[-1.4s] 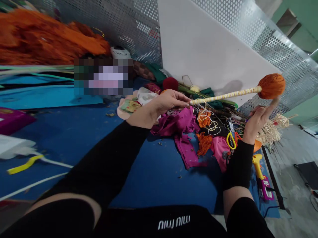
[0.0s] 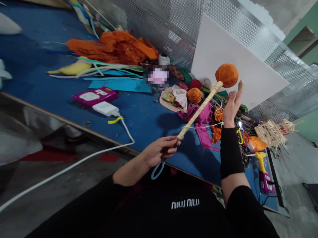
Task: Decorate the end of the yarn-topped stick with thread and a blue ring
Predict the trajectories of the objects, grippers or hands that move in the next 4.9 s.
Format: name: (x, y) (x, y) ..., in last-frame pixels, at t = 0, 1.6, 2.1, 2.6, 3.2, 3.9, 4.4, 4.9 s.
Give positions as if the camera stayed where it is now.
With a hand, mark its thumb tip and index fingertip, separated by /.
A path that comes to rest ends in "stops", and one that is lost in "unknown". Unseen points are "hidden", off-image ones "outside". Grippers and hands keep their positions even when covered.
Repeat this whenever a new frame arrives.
thread-wrapped stick with orange yarn head and blue ring: (200, 110) (233, 103) (225, 92) (228, 95) (224, 95) (228, 101) (226, 106) (228, 117)
pale yellow thread: (208, 126) (227, 114) (212, 126) (203, 113) (199, 126) (213, 108) (213, 118) (212, 115)
left hand: (181, 144)/(179, 142) (194, 108)/(197, 104) (197, 108)/(199, 105) (202, 111)/(203, 108) (201, 111)/(203, 107) (202, 113)/(204, 108) (202, 114)/(204, 112) (202, 118)/(204, 117)
right hand: (234, 91)/(239, 81) (253, 116)/(253, 120) (242, 106)/(255, 94) (202, 112)/(203, 115) (210, 108)/(209, 107) (213, 109)/(211, 119) (217, 109)/(213, 116) (216, 107)/(211, 111)

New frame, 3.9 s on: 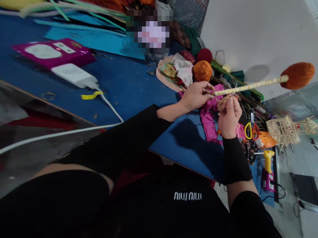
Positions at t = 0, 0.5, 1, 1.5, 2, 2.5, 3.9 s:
thread-wrapped stick with orange yarn head and blue ring: (248, 87) (247, 94) (245, 109) (244, 111) (248, 109) (252, 107) (247, 93)
pale yellow thread: (230, 95) (228, 109) (226, 104) (223, 106) (258, 105) (242, 110) (224, 107)
left hand: (212, 98)/(215, 92) (212, 100)/(214, 98) (211, 105)/(212, 103) (210, 104)/(212, 104) unknown
right hand: (231, 97)/(224, 109) (237, 97)/(229, 107) (233, 94)/(224, 98) (229, 93)/(223, 100) (290, 116)/(289, 121) (278, 111)/(282, 111) (231, 98)/(224, 109)

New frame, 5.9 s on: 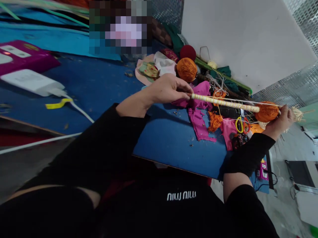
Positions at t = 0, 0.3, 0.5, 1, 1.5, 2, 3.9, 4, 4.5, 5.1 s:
thread-wrapped stick with orange yarn head and blue ring: (226, 103) (236, 101) (245, 87) (235, 73) (235, 87) (232, 91) (231, 98) (236, 93) (236, 70) (235, 89)
pale yellow thread: (243, 101) (233, 108) (215, 113) (207, 97) (204, 98) (210, 105) (231, 103) (231, 101) (200, 95) (212, 94)
left hand: (188, 97)/(193, 95) (192, 101)/(196, 97) (197, 99)/(200, 96) (197, 93)/(200, 91) (200, 100)/(201, 96) (199, 101)/(200, 100) (189, 96)/(190, 92) (191, 96)/(192, 92) (196, 92)/(197, 90) (200, 99)/(203, 96)
right hand: (285, 106)/(282, 113) (264, 105)/(262, 108) (238, 96)/(238, 94) (209, 94)/(205, 103) (205, 96)/(203, 108) (214, 90)/(208, 99) (269, 102)/(266, 109) (261, 104)/(266, 107) (195, 97)/(198, 105) (212, 91)/(210, 103)

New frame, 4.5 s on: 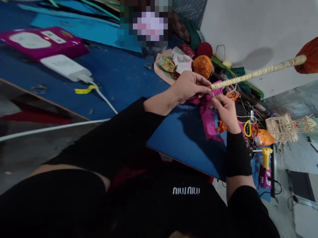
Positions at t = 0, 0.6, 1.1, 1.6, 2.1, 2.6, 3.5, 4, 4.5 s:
thread-wrapped stick with orange yarn head and blue ring: (254, 74) (250, 92) (254, 90) (258, 94) (256, 92) (252, 90) (251, 85) (250, 100) (244, 107)
pale yellow thread: (214, 95) (227, 95) (229, 97) (226, 102) (225, 103) (223, 104) (222, 100) (224, 106) (220, 98)
left hand: (210, 92)/(212, 89) (213, 99)/(215, 96) (213, 97)/(217, 95) (215, 102)/(215, 105) (220, 95)/(217, 108) (221, 105)/(219, 110) (214, 99)/(214, 100) (215, 104)/(215, 105) unknown
right hand: (210, 97)/(211, 105) (228, 93)/(223, 104) (237, 89)/(225, 102) (231, 88)/(229, 104) (231, 87)/(230, 102) (232, 86)/(229, 101) (233, 97)/(225, 107) (235, 91)/(228, 100) (226, 90)/(220, 97)

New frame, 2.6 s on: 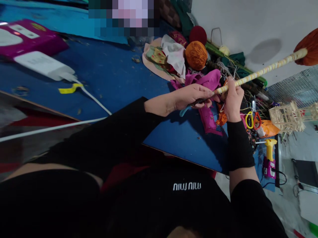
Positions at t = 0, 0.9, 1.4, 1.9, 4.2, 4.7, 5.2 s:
thread-wrapped stick with orange yarn head and blue ring: (253, 76) (252, 71) (251, 88) (244, 96) (264, 95) (258, 53) (250, 78)
pale yellow thread: (222, 95) (219, 90) (222, 96) (217, 88) (233, 107) (219, 82) (223, 83)
left hand: (219, 95)/(217, 102) (211, 90)/(212, 91) (213, 95)/(213, 96) unknown
right hand: (231, 73)/(228, 91) (230, 84)/(223, 97) (233, 78)/(226, 89) (222, 77)/(217, 87) (269, 97)/(267, 96) (225, 84)/(218, 94) (222, 86)/(218, 99)

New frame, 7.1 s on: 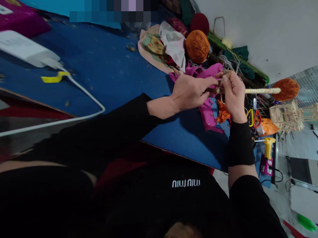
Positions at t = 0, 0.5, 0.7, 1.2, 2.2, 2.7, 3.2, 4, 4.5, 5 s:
thread-wrapped stick with orange yarn head and blue ring: (248, 91) (242, 88) (238, 87) (243, 89) (275, 80) (270, 47) (254, 72) (254, 85) (247, 95) (241, 90)
pale yellow thread: (220, 85) (231, 85) (233, 86) (257, 88) (238, 92) (218, 77) (220, 83) (224, 93) (220, 85) (226, 81)
left hand: (207, 91)/(215, 85) (211, 89)/(216, 85) (209, 88)/(215, 85) (202, 80)/(207, 77) (206, 79)/(208, 74) (210, 70)/(212, 67) (211, 82)/(214, 80) (212, 90)/(214, 88) (209, 92)/(213, 85) (208, 88)/(213, 86)
right hand: (223, 75)/(217, 81) (240, 77)/(239, 91) (247, 83)/(247, 93) (305, 99)/(305, 103) (267, 92)/(269, 91) (220, 80)/(215, 90) (225, 86)/(212, 93) (235, 77)/(221, 82) (225, 74)/(216, 81) (238, 77)/(234, 87)

